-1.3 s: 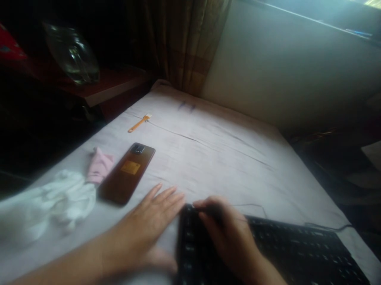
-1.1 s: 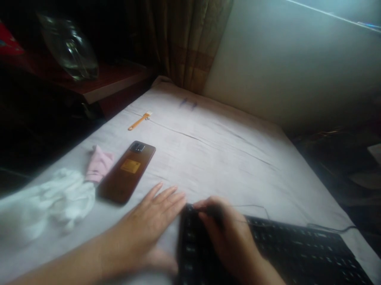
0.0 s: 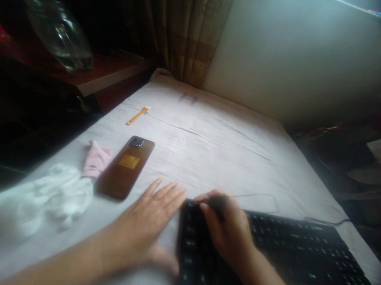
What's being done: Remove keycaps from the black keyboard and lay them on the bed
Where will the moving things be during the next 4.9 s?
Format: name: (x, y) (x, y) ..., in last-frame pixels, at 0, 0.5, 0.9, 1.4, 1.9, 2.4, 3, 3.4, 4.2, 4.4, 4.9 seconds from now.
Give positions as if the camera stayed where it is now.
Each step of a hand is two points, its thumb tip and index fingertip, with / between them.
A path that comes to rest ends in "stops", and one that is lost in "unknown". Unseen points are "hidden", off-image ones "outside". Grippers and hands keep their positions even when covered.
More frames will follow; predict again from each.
wire keycap puller with black handle: (223, 202) (220, 202) (221, 201) (217, 203) (213, 196) (208, 203) (210, 203) (211, 199) (233, 189) (246, 188) (238, 181)
small black keycap: (189, 203) (189, 203) (189, 203) (189, 203) (189, 203) (189, 203) (189, 203) (187, 204) (201, 195) (206, 189) (203, 188)
right hand: (207, 203)/(204, 201) (206, 203)/(200, 200) (204, 204)/(199, 204) (199, 203)/(196, 207) (195, 201)/(195, 206) (189, 199)/(191, 211) (193, 202)/(189, 207) (196, 201)/(191, 206) (215, 192)/(212, 201) (227, 189)/(223, 195) (223, 184)/(220, 190)

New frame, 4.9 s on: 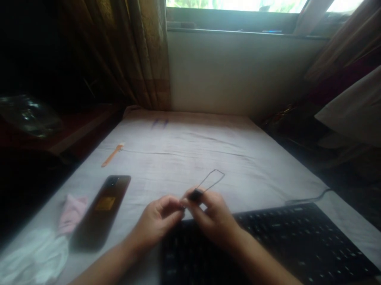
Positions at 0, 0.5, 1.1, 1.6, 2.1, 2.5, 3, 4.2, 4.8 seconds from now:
wire keycap puller with black handle: (198, 193) (225, 173) (267, 184) (267, 185) (260, 174) (256, 176) stops
small black keycap: (182, 207) (175, 202) (159, 184) (163, 188) (161, 164) (158, 164) hidden hidden (157, 164)
left hand: (184, 211)/(184, 210) (176, 203)/(177, 200) (158, 188)/(160, 184) (160, 191)/(163, 187) (162, 165)/(159, 161) (157, 165)/(155, 160) unknown
right hand: (185, 201)/(185, 208) (209, 181)/(208, 186) (257, 192)/(260, 207) (258, 189)/(254, 203) (248, 180)/(246, 191) (244, 180)/(244, 191) stops

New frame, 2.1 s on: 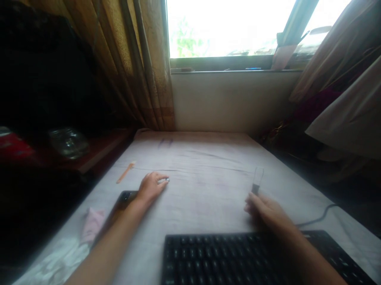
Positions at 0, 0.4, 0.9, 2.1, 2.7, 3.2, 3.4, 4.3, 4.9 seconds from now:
wire keycap puller with black handle: (255, 188) (253, 189) (252, 189) (252, 189) (252, 190) (251, 190) (251, 189) (252, 190) (276, 192)
right hand: (246, 193)/(246, 205) (242, 194)/(244, 205) (240, 196)/(244, 207) (241, 198)/(245, 208) (241, 197)/(244, 208) (240, 196)/(245, 208) (240, 196)/(245, 208) (239, 196)/(245, 208) (260, 194)/(265, 207)

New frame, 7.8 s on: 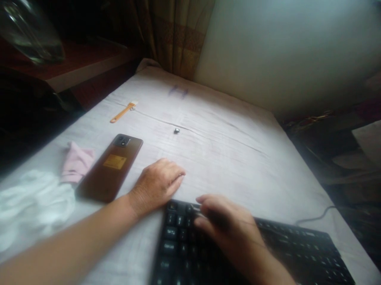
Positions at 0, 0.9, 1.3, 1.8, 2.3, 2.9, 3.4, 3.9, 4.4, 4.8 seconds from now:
wire keycap puller with black handle: (224, 219) (222, 210) (222, 211) (226, 207) (222, 209) (216, 206) (216, 211) (221, 209) (221, 206) (224, 206)
right hand: (198, 214)/(202, 214) (198, 207)/(197, 209) (199, 208)/(198, 210) (202, 209)/(201, 208) (199, 206)/(200, 210) (195, 202)/(197, 209) (195, 204)/(195, 210) (198, 204)/(199, 209) (198, 206)/(196, 208) (200, 208)/(199, 211)

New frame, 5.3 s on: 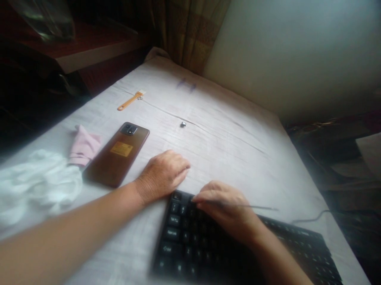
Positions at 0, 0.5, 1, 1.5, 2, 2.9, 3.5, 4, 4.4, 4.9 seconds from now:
wire keycap puller with black handle: (222, 203) (215, 200) (215, 202) (215, 198) (213, 192) (234, 171) (237, 174) (244, 175) (240, 172) (236, 173)
small black keycap: (193, 200) hidden hidden hidden (193, 197) (207, 188) (209, 185) (207, 181) (194, 163) (185, 122)
left hand: (186, 170)/(186, 170) (186, 170)/(186, 171) (186, 170)/(186, 170) (186, 170)/(186, 171) (186, 170)/(186, 171) (187, 169)/(188, 170) (204, 187)/(202, 184) (204, 186)/(202, 177) (197, 166)/(191, 164) (194, 124)/(189, 120)
right hand: (198, 202)/(194, 203) (194, 198)/(190, 203) (194, 199)/(191, 203) (195, 199)/(190, 201) (199, 193)/(190, 201) (217, 174)/(207, 185) (221, 176)/(209, 179) (226, 175)/(218, 182) (224, 167)/(214, 178) (221, 170)/(214, 183)

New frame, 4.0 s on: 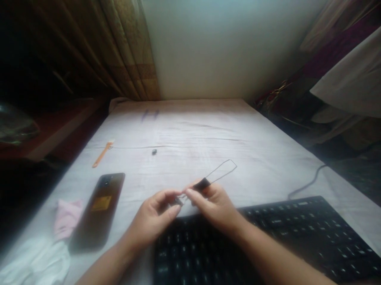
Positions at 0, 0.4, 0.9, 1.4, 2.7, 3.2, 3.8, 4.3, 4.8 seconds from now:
small black keycap: (179, 201) (167, 188) (153, 151) (155, 151) (158, 151) stops
left hand: (179, 207)/(180, 197) (167, 191)/(167, 188) (161, 150)/(157, 147) (159, 150)/(155, 145) (158, 151)/(155, 146) (158, 151)/(155, 146) (153, 154)/(151, 147) unknown
right hand: (187, 191)/(185, 200) (186, 183)/(187, 194) (182, 188)/(187, 200) (182, 189)/(186, 200) (182, 191)/(185, 204) stops

